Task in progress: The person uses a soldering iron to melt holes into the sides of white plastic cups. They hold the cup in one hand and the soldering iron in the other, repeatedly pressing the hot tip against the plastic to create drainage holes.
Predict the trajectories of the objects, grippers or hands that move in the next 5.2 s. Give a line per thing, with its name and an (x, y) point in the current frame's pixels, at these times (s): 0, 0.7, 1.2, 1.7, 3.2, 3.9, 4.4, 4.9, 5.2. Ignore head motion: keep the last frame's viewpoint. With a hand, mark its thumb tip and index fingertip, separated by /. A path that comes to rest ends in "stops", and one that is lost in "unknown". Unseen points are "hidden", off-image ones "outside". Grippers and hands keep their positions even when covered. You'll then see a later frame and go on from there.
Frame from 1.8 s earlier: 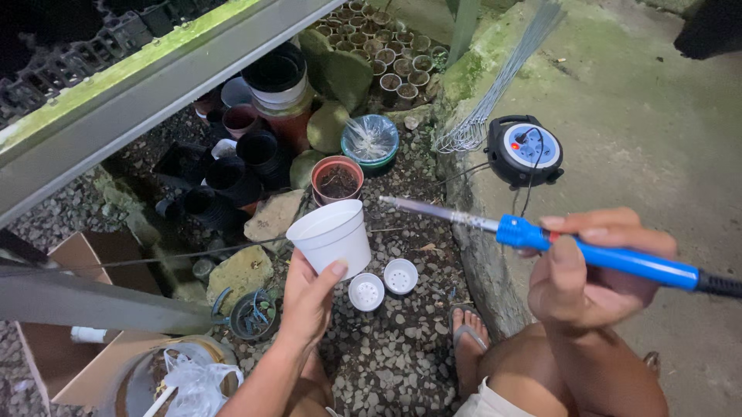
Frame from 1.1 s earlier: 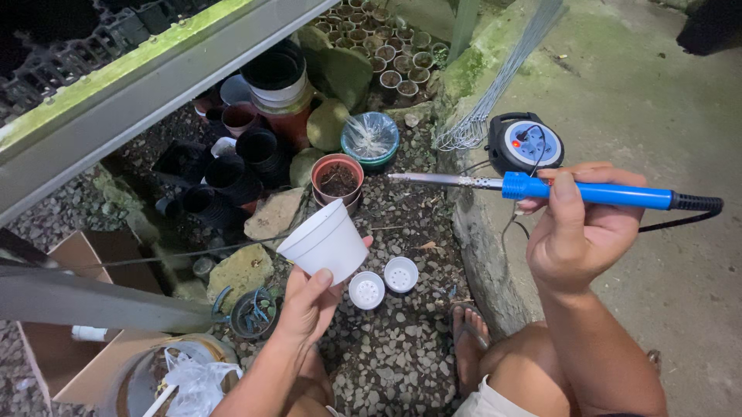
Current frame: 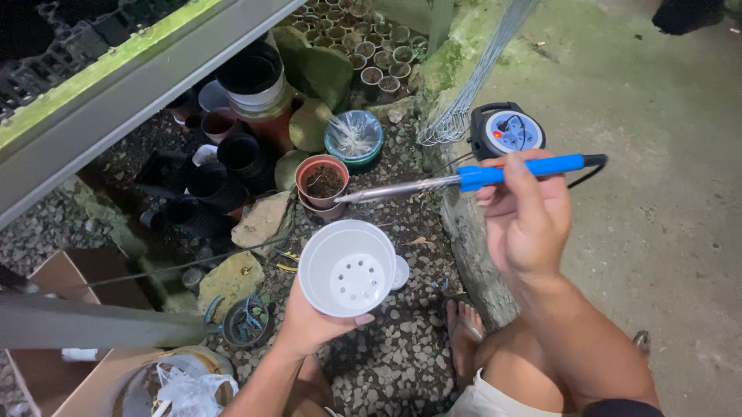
blue soldering iron: (478, 177) (470, 207) (483, 156) (491, 146) (524, 194) (538, 239) (496, 286) (492, 282) (491, 279)
white plastic cup: (347, 269) (341, 257) (323, 227) (326, 219) (319, 247) (342, 231) (330, 231) stops
left hand: (368, 322)/(340, 248) (371, 303)/(337, 235) (355, 258)/(315, 214) (358, 247)/(316, 202) (355, 289)/(320, 236) (374, 267)/(335, 218) (363, 262)/(318, 217) stops
right hand: (519, 164)/(516, 159) (508, 196)/(512, 185) (518, 144)/(518, 140) (527, 136)/(526, 133) (581, 194)/(592, 187) (593, 242)/(619, 234) (523, 304)/(569, 284) (517, 299)/(559, 276) (514, 299)/(556, 275)

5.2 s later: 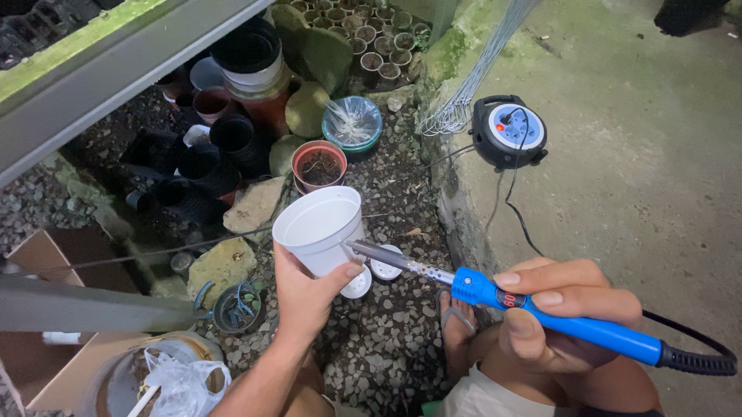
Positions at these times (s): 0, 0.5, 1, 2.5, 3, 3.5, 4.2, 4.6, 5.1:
blue soldering iron: (489, 292) (488, 288) (484, 287) (471, 286) (504, 286) (538, 251) (474, 147) (436, 145) (427, 136)
white plastic cup: (321, 231) (321, 229) (320, 229) (318, 227) (318, 224) (320, 233) (275, 227) (138, 292) outside
left hand: (358, 265)/(309, 216) (359, 262)/(309, 209) (360, 263)/(307, 210) (359, 258)/(303, 215) (350, 254)/(309, 212) (332, 274)/(317, 222) (320, 257)/(265, 213) (213, 306)/(125, 295) outside
right hand: (512, 314)/(558, 291) (513, 310)/(556, 285) (507, 309)/(552, 289) (484, 309)/(523, 291) (533, 303)/(581, 284) (589, 261)/(624, 254) (501, 134)/(503, 133) (454, 132)/(456, 133) (457, 147)/(462, 148)

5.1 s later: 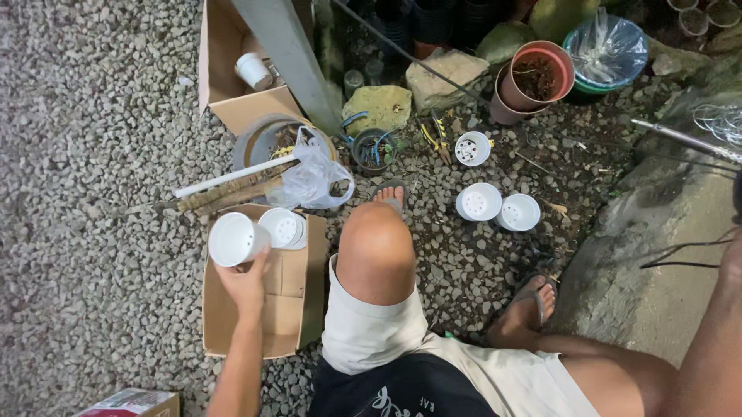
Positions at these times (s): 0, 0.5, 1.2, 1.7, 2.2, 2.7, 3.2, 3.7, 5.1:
blue soldering iron: (713, 148) outside outside outside outside outside (690, 155) (736, 67) outside
white plastic cup: (238, 240) (285, 235) (285, 235) (285, 235) (285, 235) (285, 235) (285, 235) (285, 235) hidden
white plastic cup: (479, 203) (479, 203) (479, 203) (473, 219) (475, 219) (505, 195) (604, 224) (527, 159) (500, 136)
left hand: (270, 241)/(222, 224) (285, 236)/(214, 222) (486, 213)/(483, 204) (476, 203)/(471, 193) (478, 197)/(473, 191) (508, 175)/(514, 165) (583, 254)/(595, 202) (534, 196)/(510, 145) (511, 178)/(483, 120)
right hand: (741, 187)/outside outside outside outside outside outside (710, 153)/(718, 161) outside outside

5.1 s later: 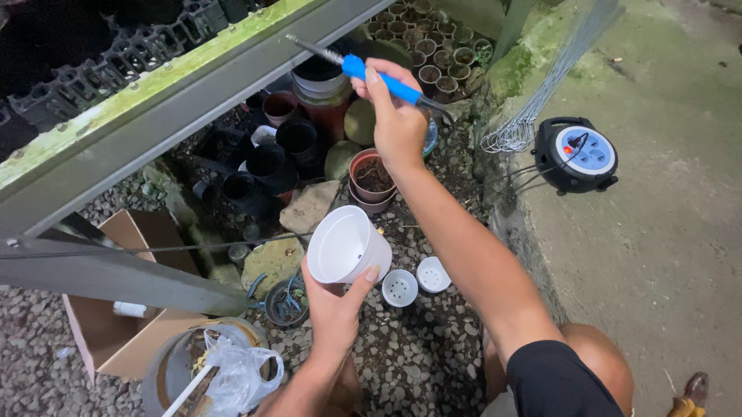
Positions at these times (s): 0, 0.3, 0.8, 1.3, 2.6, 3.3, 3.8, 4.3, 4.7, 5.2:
blue soldering iron: (362, 71) (346, 68) (346, 87) (330, 94) (508, 145) (577, 305) (561, 308) (558, 304) stops
white plastic cup: (348, 247) (350, 246) (348, 247) (347, 246) (332, 234) (364, 241) (357, 244) stops
left hand: (374, 272)/(331, 241) (374, 272)/(332, 240) (374, 273)/(332, 241) (372, 271)/(330, 239) (349, 261)/(316, 226) (368, 271)/(353, 226) (362, 274)/(344, 230) stops
right hand: (372, 75)/(371, 61) (351, 88)/(350, 68) (348, 108)/(344, 95) (338, 115)/(331, 102) (543, 139)/(547, 132) (622, 325)/(661, 306) (596, 329)/(637, 306) (593, 323)/(635, 303) (587, 323)/(629, 305) (584, 328)/(625, 308)

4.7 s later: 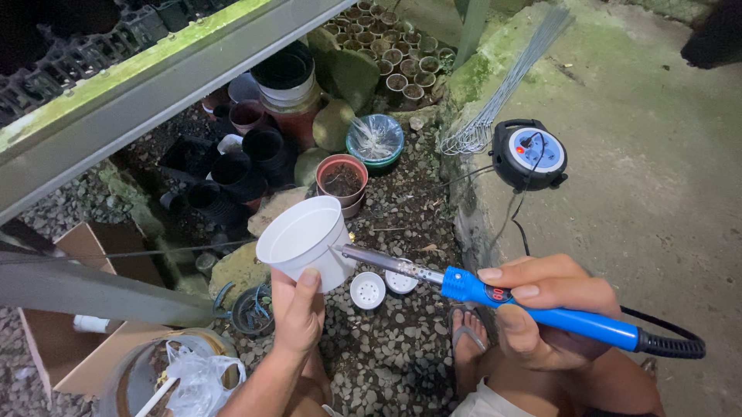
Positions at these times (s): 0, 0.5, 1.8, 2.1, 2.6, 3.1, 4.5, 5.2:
blue soldering iron: (478, 290) (475, 291) (514, 277) (521, 245) (520, 206) (521, 203) (498, 318) (478, 308)
white plastic cup: (307, 243) (306, 242) (306, 236) (306, 235) (308, 232) (312, 232) (323, 236) (321, 236)
left hand: (310, 271)/(298, 229) (312, 270)/(296, 229) (302, 259)/(296, 222) (312, 253)/(306, 215) (310, 256)/(317, 215) (323, 260)/(319, 217) (350, 269)/(313, 220) (350, 269)/(308, 221)
right hand: (506, 306)/(538, 287) (504, 311)/(535, 290) (560, 287)/(593, 273) (568, 254)/(593, 242) (561, 204)/(577, 202) (560, 203)/(579, 199) (525, 343)/(563, 327) (502, 334)/(538, 317)

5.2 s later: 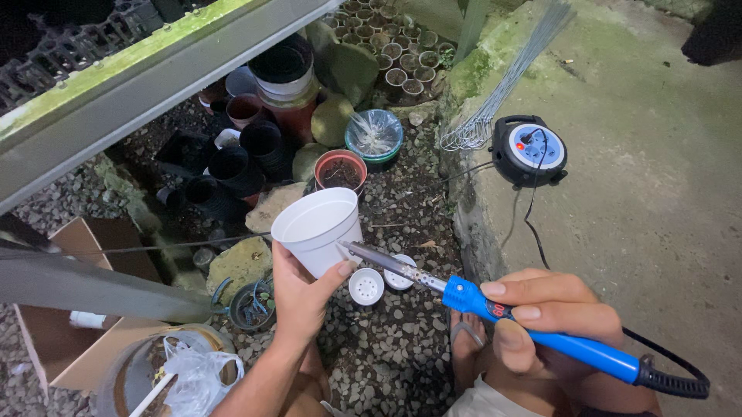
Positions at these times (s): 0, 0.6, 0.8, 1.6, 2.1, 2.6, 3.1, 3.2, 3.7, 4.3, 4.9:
blue soldering iron: (478, 302) (476, 297) (476, 296) (471, 293) (470, 292) (500, 286) (534, 193) (532, 189) (521, 184) (438, 208) (533, 262)
white plastic cup: (320, 232) (320, 231) (320, 231) (318, 231) (318, 231) (316, 224) (316, 225) (314, 234) (318, 235) (348, 266) (329, 235)
left hand: (349, 265)/(306, 216) (350, 264)/(308, 213) (352, 264)/(309, 214) (353, 262)/(306, 212) (353, 263)/(305, 216) (343, 253)/(304, 211) (313, 249)/(316, 208) (321, 252)/(321, 208) (343, 270)/(333, 219) (362, 322)/(345, 244) (346, 274)/(330, 226)
right hand: (501, 328)/(538, 310) (500, 319)/(536, 302) (498, 316)/(536, 300) (492, 317)/(523, 299) (489, 315)/(521, 296) (532, 302)/(569, 287) (575, 190)/(593, 192) (569, 184)/(584, 187) (556, 177)/(567, 179) (476, 195)/(469, 190) (587, 267)/(607, 257)

